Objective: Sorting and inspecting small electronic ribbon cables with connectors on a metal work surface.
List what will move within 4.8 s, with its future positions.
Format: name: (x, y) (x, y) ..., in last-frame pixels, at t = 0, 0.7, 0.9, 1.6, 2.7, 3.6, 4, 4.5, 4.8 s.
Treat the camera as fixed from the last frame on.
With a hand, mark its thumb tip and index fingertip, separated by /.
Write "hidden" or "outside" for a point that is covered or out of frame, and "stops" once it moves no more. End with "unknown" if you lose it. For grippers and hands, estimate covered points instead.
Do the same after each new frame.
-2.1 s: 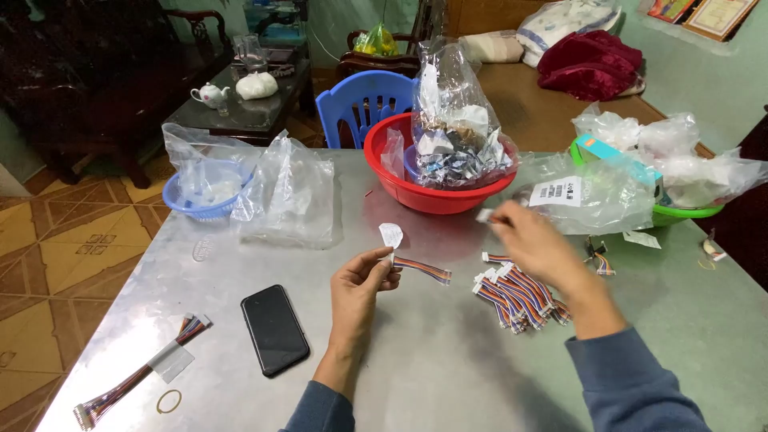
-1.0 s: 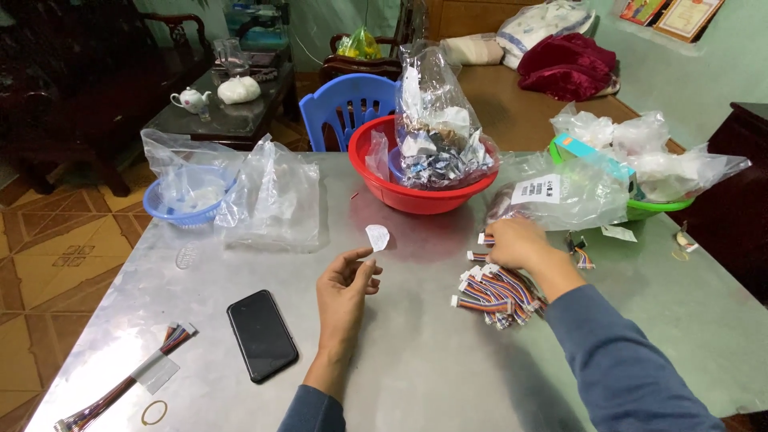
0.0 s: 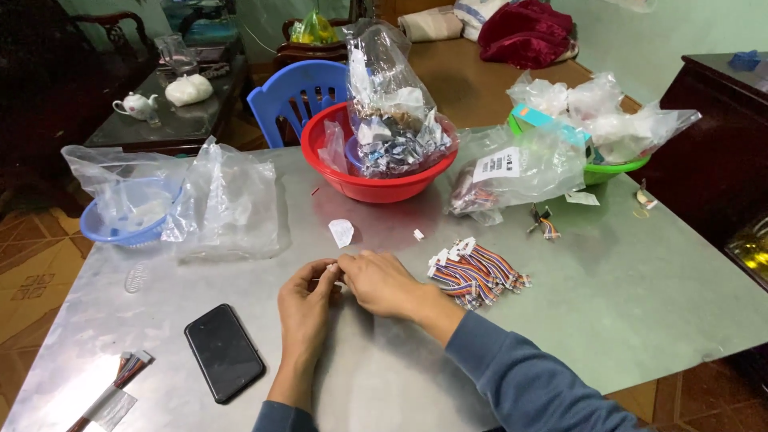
short multicolored ribbon cable with white connector: (389, 250) (341, 281) (353, 286) (354, 288) (346, 288) (334, 305) stops
strip of multicolored wires with bare ends: hidden hidden hidden hidden (391, 219) (290, 245) (297, 244) (305, 244) (315, 242)
left hand: (335, 266)/(342, 266) (323, 272)/(332, 265) (327, 276)/(331, 266) (335, 278)/(330, 263) (338, 291)/(342, 287) (301, 264)/(307, 257) (308, 263)/(308, 256) (316, 265)/(310, 255) (320, 264)/(309, 248)
right hand: (352, 274)/(351, 280) (349, 278)/(354, 271) (390, 245)/(401, 233) (469, 251)/(468, 245) (387, 218)/(382, 210) (352, 272)/(348, 259) (395, 292)/(395, 301) (405, 350)/(407, 385) (343, 236)/(343, 238)

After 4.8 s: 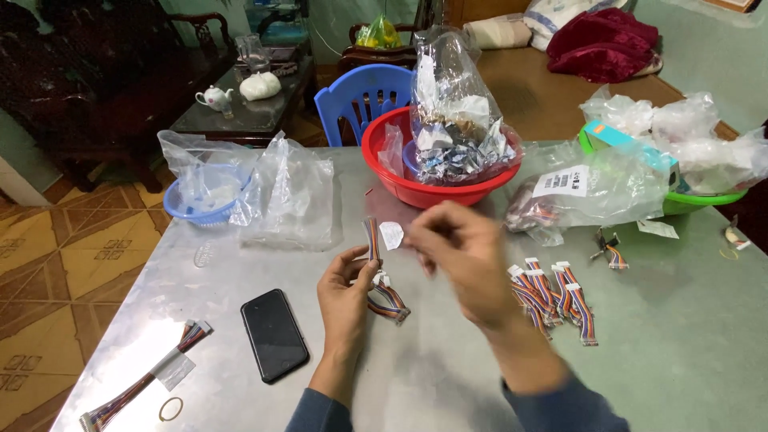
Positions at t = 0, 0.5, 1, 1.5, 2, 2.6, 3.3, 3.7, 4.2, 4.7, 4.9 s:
strip of multicolored wires with bare ends: (373, 242) (395, 254) (397, 255) (405, 263) (395, 279) (403, 260) (402, 255) (404, 252) (397, 250) (387, 250) (384, 250)
left hand: (376, 264)/(366, 248) (398, 271)/(379, 238) (403, 278)/(383, 240) (394, 264)/(384, 245) (394, 263)/(394, 263) (416, 280)/(411, 281) (414, 282)/(408, 281) (406, 275)/(409, 281) (401, 272)/(400, 275) (394, 272)/(394, 270) (395, 271)/(392, 269)
right hand: (410, 241)/(409, 243) (384, 266)/(389, 265) (387, 263)/(392, 266) (396, 253)/(399, 257) (378, 282)/(384, 283) (391, 259)/(396, 264) (390, 256)/(397, 263) (397, 253)/(405, 264) (406, 241)/(399, 243) (387, 265)/(388, 260) (389, 262)/(391, 259)

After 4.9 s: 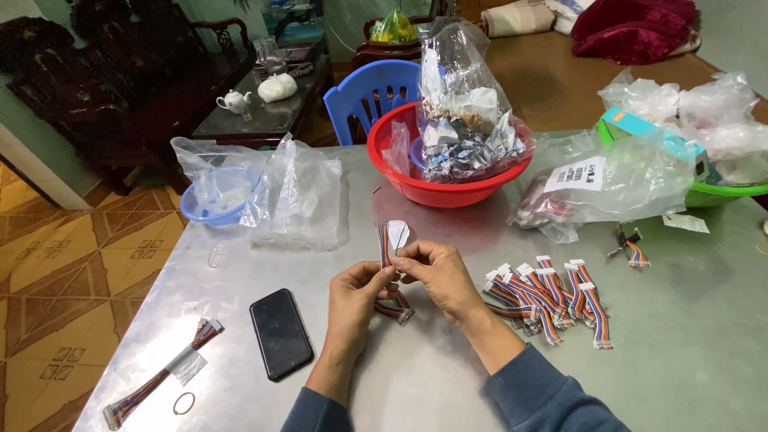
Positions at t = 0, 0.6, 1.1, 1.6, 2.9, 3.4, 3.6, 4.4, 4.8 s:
strip of multicolored wires with bare ends: (385, 250) (387, 250) (388, 250) (389, 251) (393, 251) (397, 249) stops
right hand: (391, 261)/(393, 259) (390, 262)/(392, 257) (392, 263)/(393, 260) (397, 257)/(400, 257) (407, 245)/(405, 246) (392, 264)/(395, 266) stops

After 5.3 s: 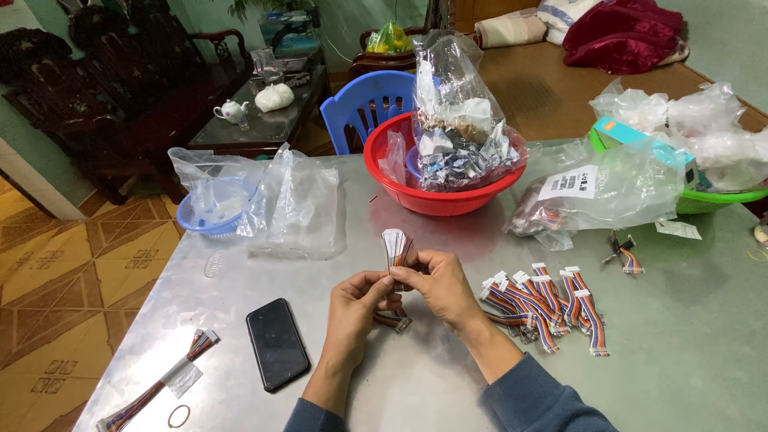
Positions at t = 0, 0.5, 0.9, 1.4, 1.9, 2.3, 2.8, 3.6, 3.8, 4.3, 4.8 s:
strip of multicolored wires with bare ends: (398, 257) (398, 256) (400, 256) (409, 260) (433, 249) (428, 247) (419, 248) (412, 251) (413, 253) (411, 260) (407, 265)
left hand: (392, 278)/(397, 280) (390, 277)/(395, 279) (389, 276)/(395, 279) (399, 280)/(405, 285) (362, 292)/(373, 266) (389, 292)/(395, 287) (391, 292)/(386, 278) (382, 276)/(385, 272) (385, 274)/(385, 262) (376, 271)/(379, 262) (381, 270)/(384, 270)
right hand: (390, 270)/(395, 275) (392, 268)/(394, 270) (393, 267)/(395, 270) (394, 264)/(399, 266) (419, 243)/(424, 244) (411, 247)/(418, 252) (404, 257)/(409, 257) (401, 263)/(407, 263) (399, 265)/(411, 268) (394, 267)/(402, 271) (389, 273)/(394, 273)

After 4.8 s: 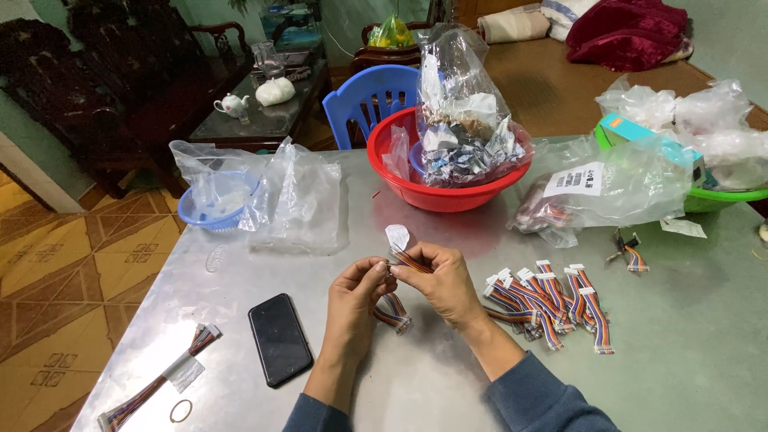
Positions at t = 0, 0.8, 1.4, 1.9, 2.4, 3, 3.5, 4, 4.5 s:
left hand: (384, 266)/(387, 265) (385, 266)/(389, 265) (378, 266)/(377, 255) (379, 269)/(380, 248) (383, 270)/(381, 248) (385, 271)/(385, 248) (386, 271)/(385, 249) stops

